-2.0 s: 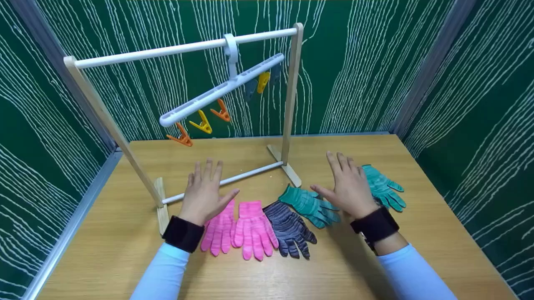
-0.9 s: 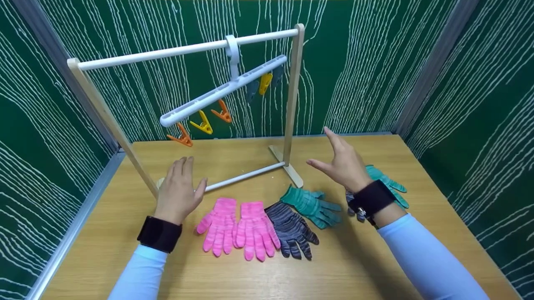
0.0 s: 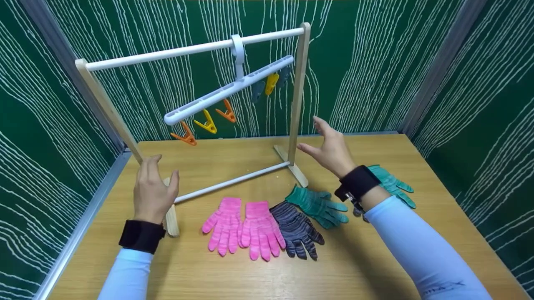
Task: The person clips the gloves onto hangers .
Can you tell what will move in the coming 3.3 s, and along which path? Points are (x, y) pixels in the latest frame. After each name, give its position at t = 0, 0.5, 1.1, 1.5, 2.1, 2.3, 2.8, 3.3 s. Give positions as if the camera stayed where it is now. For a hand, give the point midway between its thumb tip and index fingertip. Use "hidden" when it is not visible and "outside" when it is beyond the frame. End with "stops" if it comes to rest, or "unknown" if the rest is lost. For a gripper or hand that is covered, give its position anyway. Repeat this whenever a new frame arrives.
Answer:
left hand: (179, 162) (169, 162) (151, 159) (148, 153) (151, 151) (152, 152) (155, 155) (157, 155)
right hand: (317, 129) (313, 122) (312, 117) (311, 116) (303, 119) (303, 121) (304, 124) (307, 125)

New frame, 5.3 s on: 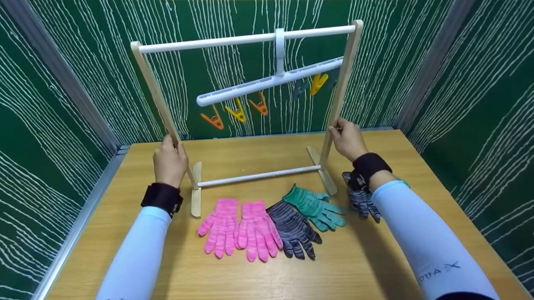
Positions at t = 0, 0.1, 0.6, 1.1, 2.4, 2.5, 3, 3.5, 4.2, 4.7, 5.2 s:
wooden rack with white rails: (247, 39) (249, 39) (262, 38) (272, 38) (280, 41) stops
white hanger with colored clips: (277, 79) (279, 79) (287, 80) (299, 81) (305, 85) stops
left hand: (190, 139) (191, 138) (200, 135) (207, 134) (210, 136) stops
right hand: (341, 127) (342, 127) (351, 129) (359, 133) (367, 137) (368, 138) (371, 141) (371, 142) (370, 140) (367, 141) (372, 142)

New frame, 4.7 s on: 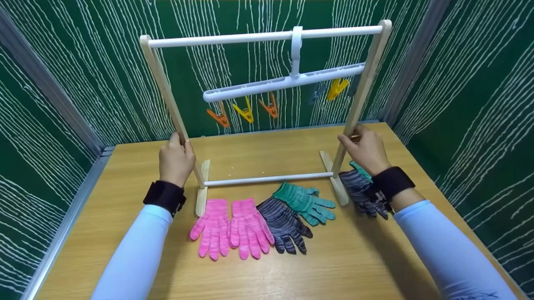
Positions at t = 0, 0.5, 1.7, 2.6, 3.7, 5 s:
right hand: (354, 134) (359, 135) (339, 152) (322, 168) (316, 185) (309, 195)

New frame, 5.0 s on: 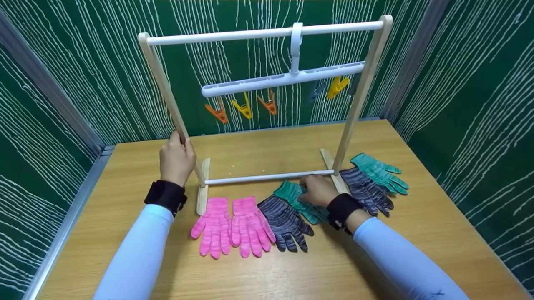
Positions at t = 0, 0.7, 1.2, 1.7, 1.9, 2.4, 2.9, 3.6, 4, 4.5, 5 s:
green knit glove: (301, 201) (299, 200) (299, 199) (299, 200) (299, 200) (301, 198) (304, 195) (304, 189) (302, 182) (298, 177) (294, 172)
left hand: (198, 136) (198, 136) (198, 136) (198, 136) (198, 136) (198, 135) (198, 135) (197, 134) (197, 134) (193, 130) (186, 129)
right hand: (310, 193) (310, 194) (313, 194) (314, 192) (315, 192) (318, 189) (321, 186) (316, 182) (314, 177) (311, 172) (305, 165)

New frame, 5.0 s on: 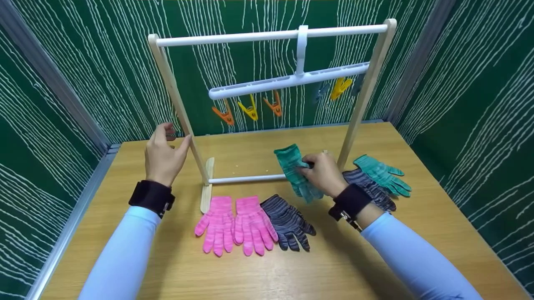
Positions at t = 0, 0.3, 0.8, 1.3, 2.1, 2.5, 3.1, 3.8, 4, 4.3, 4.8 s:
green knit glove: (297, 172) (294, 170) (288, 166) (284, 164) (278, 162) (277, 162) (277, 163) (274, 161) (271, 160) (265, 159) (258, 157)
left hand: (192, 128) (191, 127) (197, 124) (213, 119) (230, 111) (232, 107) (233, 108) (231, 105) (232, 105) (234, 105) (237, 106)
right hand: (308, 166) (306, 164) (301, 160) (298, 158) (293, 157) (292, 158) (292, 158) (288, 157) (286, 156) (280, 155) (272, 154)

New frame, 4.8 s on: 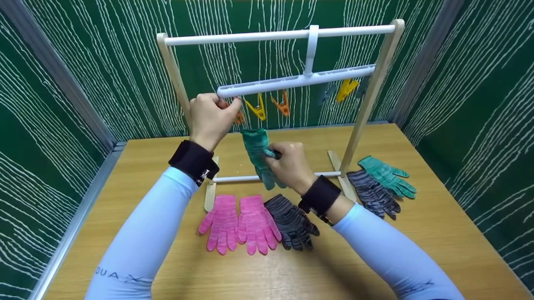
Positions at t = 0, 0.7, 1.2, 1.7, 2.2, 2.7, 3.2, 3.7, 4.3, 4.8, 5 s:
green knit glove: (262, 157) (255, 153) (253, 151) (253, 152) (248, 151) (251, 154) (249, 154) (250, 153) stops
right hand: (277, 154) (273, 152) (271, 151) (266, 147) (260, 144) (261, 139) stops

